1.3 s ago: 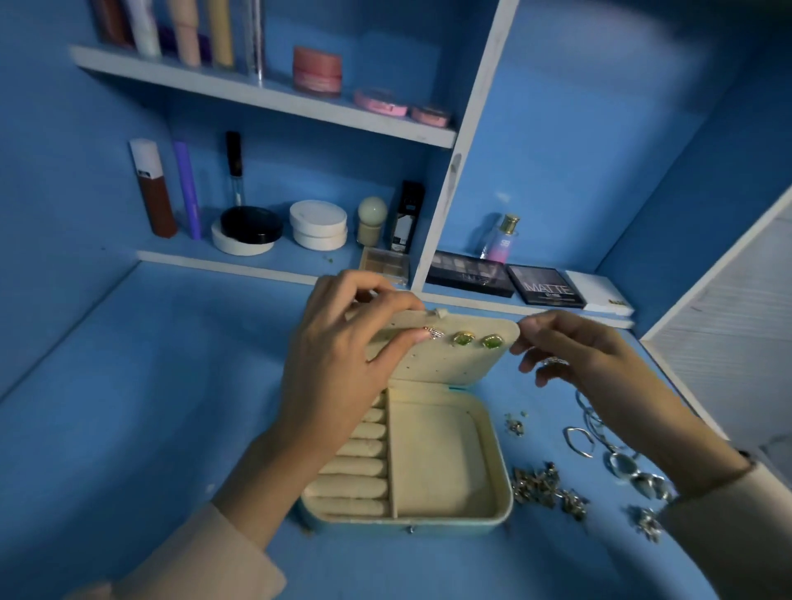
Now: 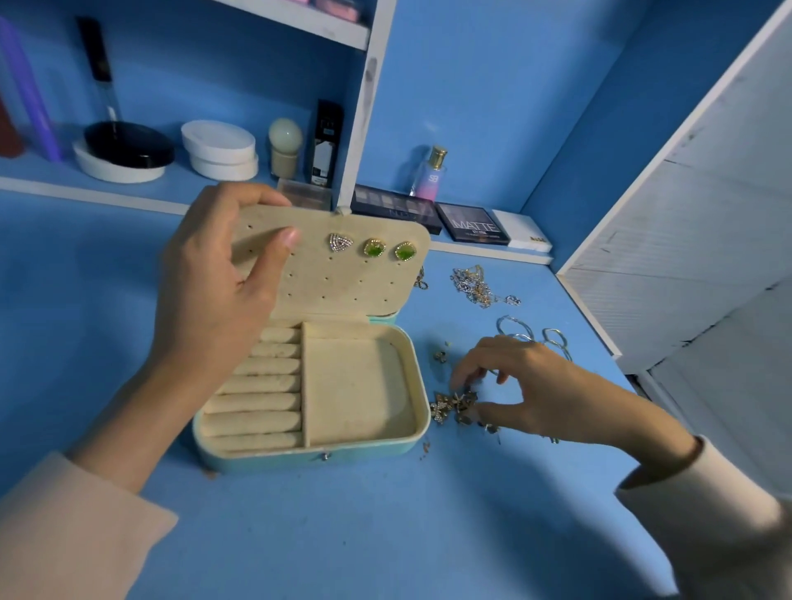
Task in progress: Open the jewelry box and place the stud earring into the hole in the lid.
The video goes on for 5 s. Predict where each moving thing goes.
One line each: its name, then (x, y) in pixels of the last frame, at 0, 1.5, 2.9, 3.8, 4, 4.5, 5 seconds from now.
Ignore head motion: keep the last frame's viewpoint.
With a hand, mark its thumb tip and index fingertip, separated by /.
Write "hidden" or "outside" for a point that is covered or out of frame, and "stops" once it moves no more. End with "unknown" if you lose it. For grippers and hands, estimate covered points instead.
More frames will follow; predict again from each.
cream perforated jewelry box lid panel: (328, 262) (328, 263) (312, 262) (314, 266) (327, 264) stops
silver triangular stud earring: hidden (479, 362) (300, 233) stops
left hand: (290, 224)/(286, 200) (294, 223)/(289, 201) (272, 227)/(282, 198) (290, 234)/(284, 199) (286, 232)/(281, 202) stops
right hand: (464, 411)/(449, 390) (487, 363)/(486, 362) (306, 240)/(302, 238) (321, 255)/(305, 250) (393, 251)/(375, 248) (457, 352)/(445, 352) (445, 363)/(436, 363)

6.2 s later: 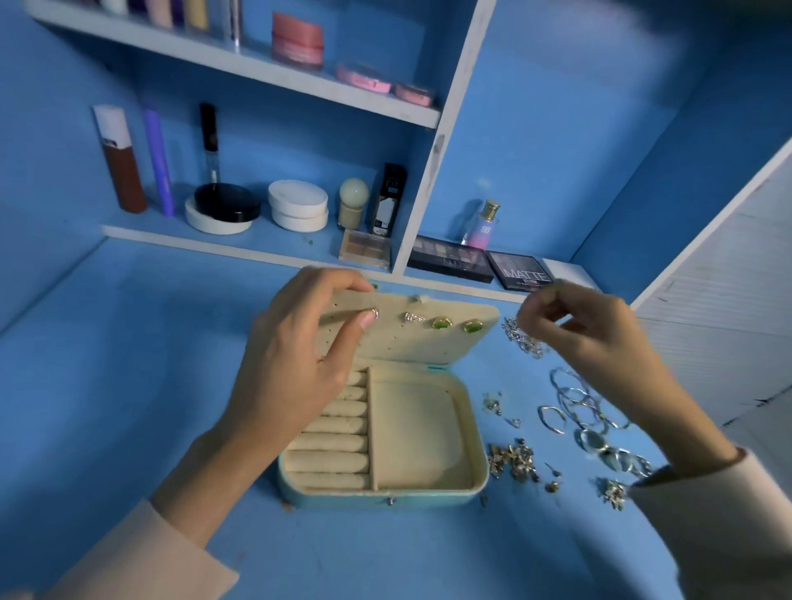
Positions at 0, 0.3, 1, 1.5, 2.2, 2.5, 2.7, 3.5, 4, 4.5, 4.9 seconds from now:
cream perforated jewelry box lid panel: (402, 327) (403, 360) (403, 365) (403, 365) (405, 369) (405, 367) (405, 369) (406, 358) (397, 318) stops
silver triangular stud earring: (374, 314) hidden hidden hidden hidden hidden hidden hidden (370, 298) (365, 293) (365, 293)
left hand: (367, 303)/(362, 285) (361, 351)/(351, 338) (360, 354)/(350, 350) (361, 353)/(350, 349) (359, 354)/(351, 350) (361, 353)/(350, 347) (361, 357)/(352, 349) (361, 344)/(349, 336) (363, 290)/(346, 268) (330, 276)/(347, 251) (325, 280)/(347, 254)
right hand: (522, 321)/(519, 327) (404, 324)/(404, 319) (376, 351)/(366, 354) (375, 352)/(368, 352) (372, 358)/(363, 361) (385, 354)/(369, 356) (384, 355)/(367, 360) (379, 349)/(366, 347) (500, 295)/(489, 292) (512, 412)/(502, 416) (516, 455)/(491, 447)

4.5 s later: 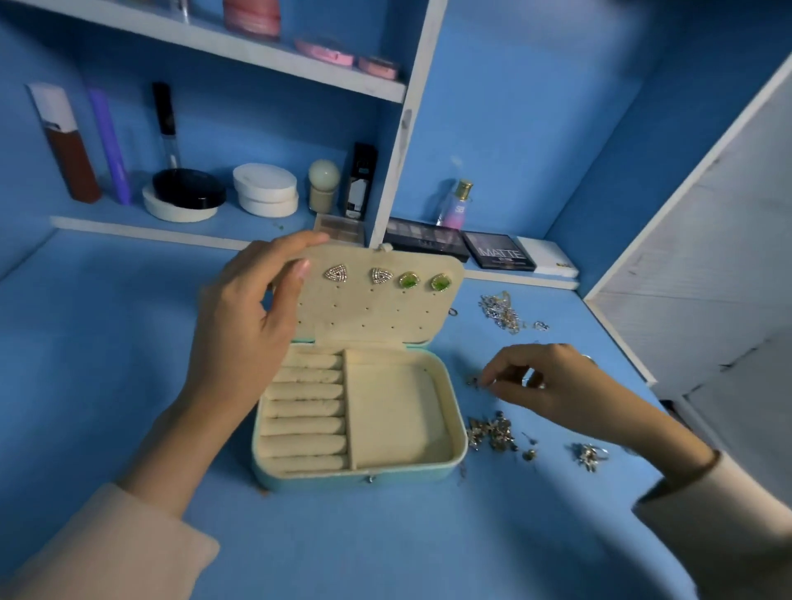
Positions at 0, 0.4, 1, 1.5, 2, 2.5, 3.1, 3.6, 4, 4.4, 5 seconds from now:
starfish-shaped stud earring: hidden hidden hidden hidden hidden hidden hidden hidden hidden (508, 391) (446, 363)
right hand: (491, 386)/(480, 390) (495, 427)/(471, 422) (522, 416)/(496, 418) (530, 425)/(508, 430) (495, 445)/(490, 440) (505, 409)/(497, 412) (483, 429)/(469, 418) (506, 397)/(495, 395) (497, 414)/(488, 413) (515, 385)/(514, 392) (452, 369)/(436, 353)

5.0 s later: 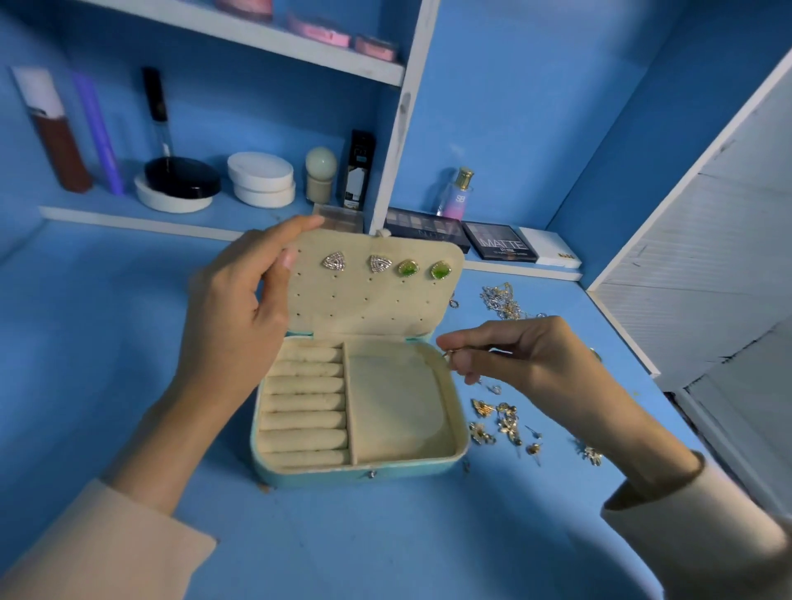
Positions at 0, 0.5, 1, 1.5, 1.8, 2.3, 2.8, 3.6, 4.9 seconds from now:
cream perforated jewelry box lid panel: (370, 283) (347, 274) (346, 275) (342, 277) (354, 285) (366, 283) stops
starfish-shaped stud earring: (447, 355) (304, 267) (298, 262) (298, 252) stops
left hand: (284, 251)/(311, 213) (279, 255)/(300, 212) (287, 264)/(306, 218) (293, 257)/(303, 223) (298, 252)/(299, 221) (296, 250)/(297, 226) stops
right hand: (453, 361)/(437, 345) (311, 269)/(294, 263) (308, 260)/(299, 260) (320, 256)/(321, 252) (394, 273)/(386, 276) (490, 361)/(475, 363) (501, 369)/(474, 369) (501, 373)/(484, 369) (498, 376)/(489, 374)

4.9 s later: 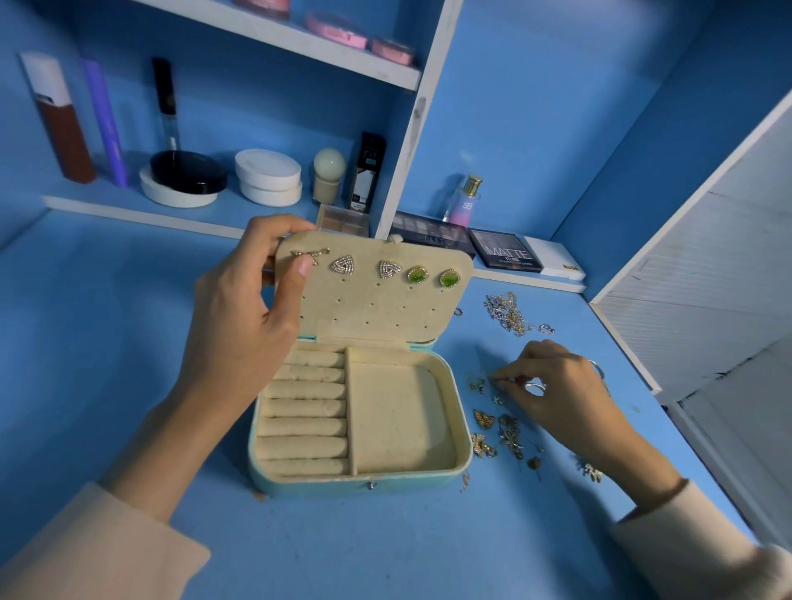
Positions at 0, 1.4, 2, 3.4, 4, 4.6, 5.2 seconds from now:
cream perforated jewelry box lid panel: (372, 287) (376, 293) (381, 337) (372, 326) (379, 323) stops
starfish-shaped stud earring: (311, 254) (311, 263) (294, 336) (293, 322) (312, 309) stops
left hand: (304, 253)/(303, 228) (309, 262)/(299, 234) (290, 324)/(288, 314) (291, 312)/(286, 299) (292, 303)/(281, 293) stops
right hand: (501, 388)/(492, 385) (503, 294)/(496, 299) (322, 308)/(314, 314) (474, 290)/(469, 294) (483, 367)/(471, 367) (470, 352)/(464, 353) (474, 372)/(459, 371)

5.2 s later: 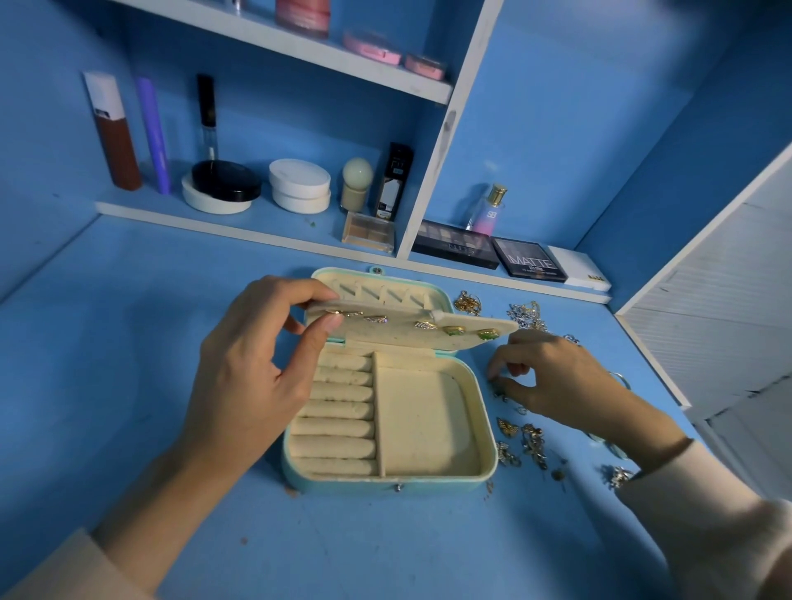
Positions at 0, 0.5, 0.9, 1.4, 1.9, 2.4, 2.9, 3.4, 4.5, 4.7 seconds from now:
starfish-shaped stud earring: (345, 313) (345, 313) (346, 312) (344, 313) (344, 313) (341, 329) (342, 330) (345, 332) (343, 319) (346, 295)
left hand: (331, 307)/(322, 294) (328, 306)/(321, 294) (329, 306)/(321, 296) (327, 306)/(320, 294) (327, 304)/(315, 294) (331, 321)/(322, 309) (334, 323)/(324, 312) (332, 324)/(325, 314) (329, 313)/(322, 300) (333, 293)/(323, 275)
right hand: (498, 381)/(483, 379) (495, 378)/(487, 379) (494, 368)/(486, 368) (504, 380)/(496, 376) (491, 373)/(487, 374) (417, 278)/(415, 279) (352, 309)/(345, 315) (349, 320)/(341, 323) (384, 293)/(373, 286) (480, 241)/(448, 267)

